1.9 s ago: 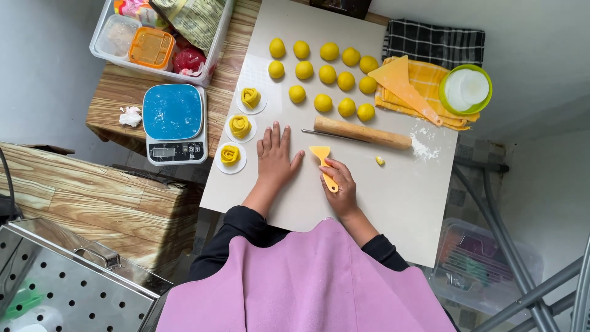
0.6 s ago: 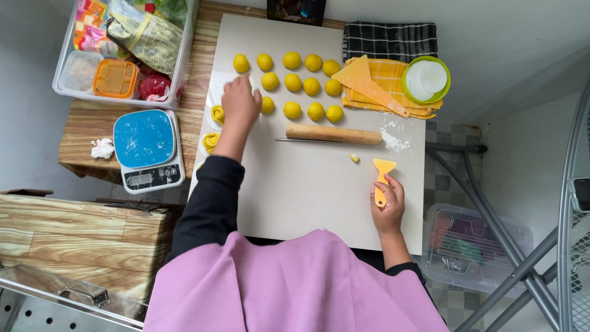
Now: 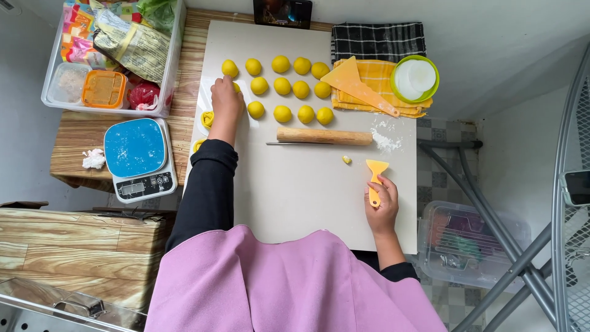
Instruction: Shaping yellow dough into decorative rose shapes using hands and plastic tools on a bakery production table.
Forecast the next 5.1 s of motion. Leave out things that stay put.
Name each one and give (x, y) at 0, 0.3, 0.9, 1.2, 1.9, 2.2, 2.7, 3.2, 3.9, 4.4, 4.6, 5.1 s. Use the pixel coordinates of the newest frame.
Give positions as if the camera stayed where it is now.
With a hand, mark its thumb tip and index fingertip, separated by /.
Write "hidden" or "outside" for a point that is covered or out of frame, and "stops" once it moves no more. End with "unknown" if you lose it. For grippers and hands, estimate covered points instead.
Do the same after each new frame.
small yellow plastic scraper: (375, 180) (375, 180) (362, 177) stops
yellow dough ball: (235, 89) (230, 90) (292, 176) (312, 199) (398, 154) (397, 146) (398, 148) (392, 145) (384, 143) stops
left hand: (236, 95)/(229, 81) (234, 93)/(224, 82) (285, 158)/(296, 173) (317, 192)/(313, 190) (299, 193)/(298, 180) (300, 193)/(298, 181) stops
right hand: (367, 190)/(370, 185) (368, 189)/(370, 184) (341, 201)/(356, 183) (312, 207)/(314, 189) (392, 157)/(402, 146) (396, 152)/(396, 138) (396, 149)/(402, 139) (390, 146)/(394, 136) (382, 142)/(387, 133) stops

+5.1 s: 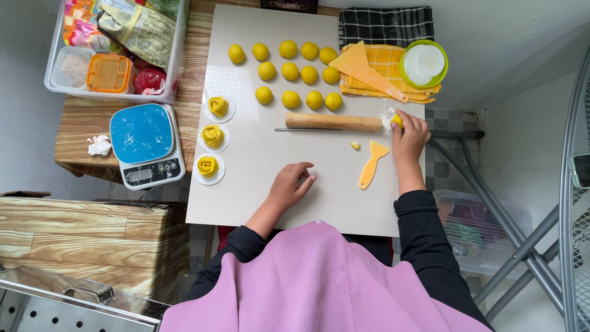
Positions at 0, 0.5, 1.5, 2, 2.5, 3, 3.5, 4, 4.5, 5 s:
yellow dough ball: (397, 120) (400, 118) (403, 119) (408, 123) (317, 173) (315, 169) (315, 172) (315, 171) (318, 165) (342, 159)
right hand: (393, 121)/(398, 112) (396, 119)/(402, 110) (402, 118)/(407, 108) (403, 122)/(411, 112) (311, 180)/(311, 163) (309, 178)/(310, 160) (309, 180)/(306, 161) (309, 180)/(309, 162) (311, 173)/(312, 157) (335, 158)/(342, 148)

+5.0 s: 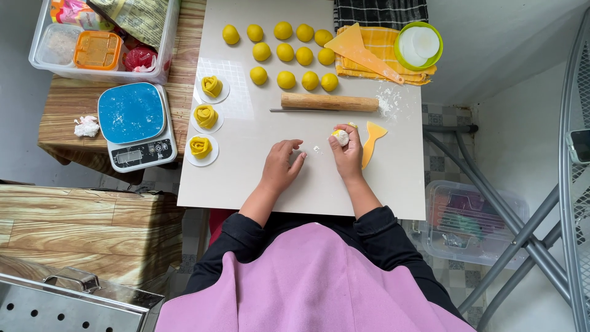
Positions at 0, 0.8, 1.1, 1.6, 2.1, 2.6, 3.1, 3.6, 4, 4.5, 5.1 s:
yellow dough ball: (339, 137) (342, 137) (344, 137) (321, 147) (317, 146) (322, 141) (328, 139) (327, 139) (325, 139) (320, 145) (318, 143)
right hand: (332, 136)/(339, 126) (333, 136)/(339, 129) (331, 136)/(344, 128) (310, 151)/(314, 136) (310, 150)/(310, 137) (327, 138)/(322, 131) (319, 142)/(330, 129) (322, 141)/(329, 129) (318, 143)/(324, 128) (307, 152)/(317, 136) (314, 147)/(311, 139)

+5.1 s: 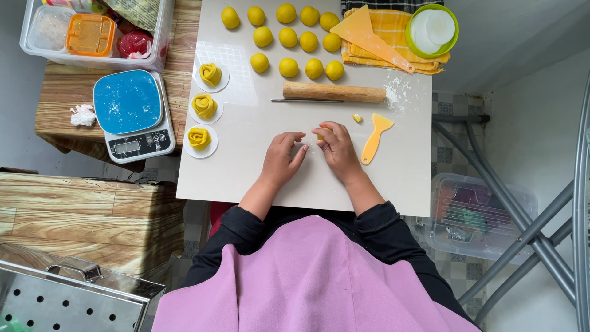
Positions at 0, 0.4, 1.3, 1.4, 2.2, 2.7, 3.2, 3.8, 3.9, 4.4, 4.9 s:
small yellow plastic scraper: (376, 136) (376, 136) (376, 136) (376, 136) (376, 136) (376, 136) (376, 136) (382, 110) (381, 105) (378, 96) (380, 104)
yellow dough ball: (321, 137) (328, 136) hidden hidden (313, 129) (310, 144) stops
left hand: (305, 145)/(303, 135) (306, 145)/(303, 135) (295, 129)/(294, 120) (286, 124)/(286, 114) (282, 119)/(283, 114) (282, 120)/(282, 114) (283, 120)/(284, 114) (313, 145)/(304, 120) (312, 144)/(302, 119) (305, 137)/(297, 119) (296, 129)/(290, 113)
right hand: (317, 141)/(314, 132) (317, 142)/(322, 128) (295, 142)/(297, 136) (301, 154)/(302, 152) (300, 124)/(311, 118) (307, 155)/(310, 127) (307, 154)/(311, 123) (360, 130)/(362, 112) (363, 123)/(359, 109) (363, 110)/(368, 108) (347, 94)/(337, 79)

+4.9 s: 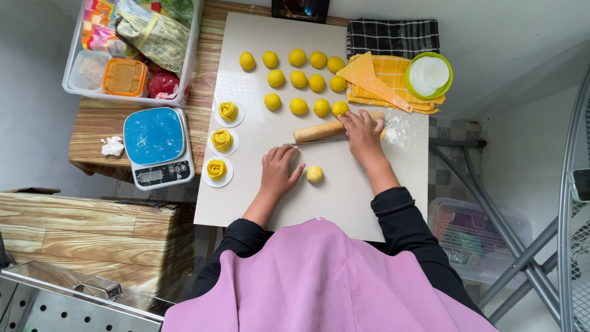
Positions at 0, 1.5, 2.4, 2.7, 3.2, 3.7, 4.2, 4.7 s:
wooden rolling pin: (337, 127) (324, 171) (324, 175) (325, 179) (325, 186) (324, 175) (320, 160) (324, 176)
left hand: (303, 165)/(297, 150) (285, 154)/(292, 144) (295, 169)/(294, 148) (297, 174)/(293, 153) (298, 189)/(291, 169) (303, 164)/(289, 145) (300, 146)/(292, 121) (306, 168)/(293, 147)
right hand: (349, 132)/(341, 119) (328, 180)/(328, 166) (320, 185)/(326, 161) (317, 196)/(328, 170) (319, 212)/(330, 184) (319, 183)/(329, 158) (329, 151)/(328, 135) (326, 176)/(330, 155)

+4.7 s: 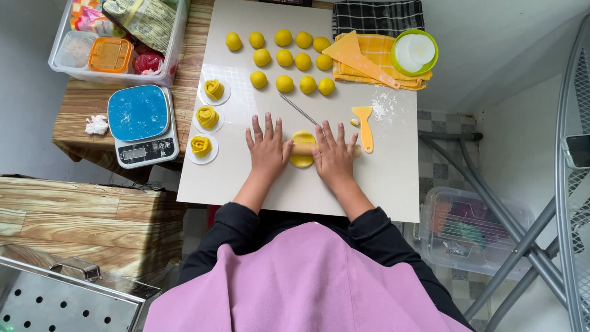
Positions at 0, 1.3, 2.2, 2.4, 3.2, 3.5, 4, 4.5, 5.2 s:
wooden rolling pin: (312, 149) (334, 140) (309, 153) (310, 153) (303, 137) (302, 126) (303, 128) (307, 145) (314, 159)
left hand: (292, 141)/(280, 121) (307, 144)/(307, 134) (286, 137)/(280, 117) (289, 138)/(280, 121) (289, 111)/(271, 92) (280, 95)/(262, 72) (282, 102)/(263, 82) (296, 145)/(280, 124) (280, 146)/(278, 133)
right hand: (313, 149)/(317, 128) (344, 150)/(353, 140) (315, 156)/(309, 145) (310, 161)/(310, 142) (320, 120)/(321, 95) (314, 102)/(319, 75) (313, 106)/(318, 75) (319, 138)/(319, 114) (334, 162)/(337, 154)

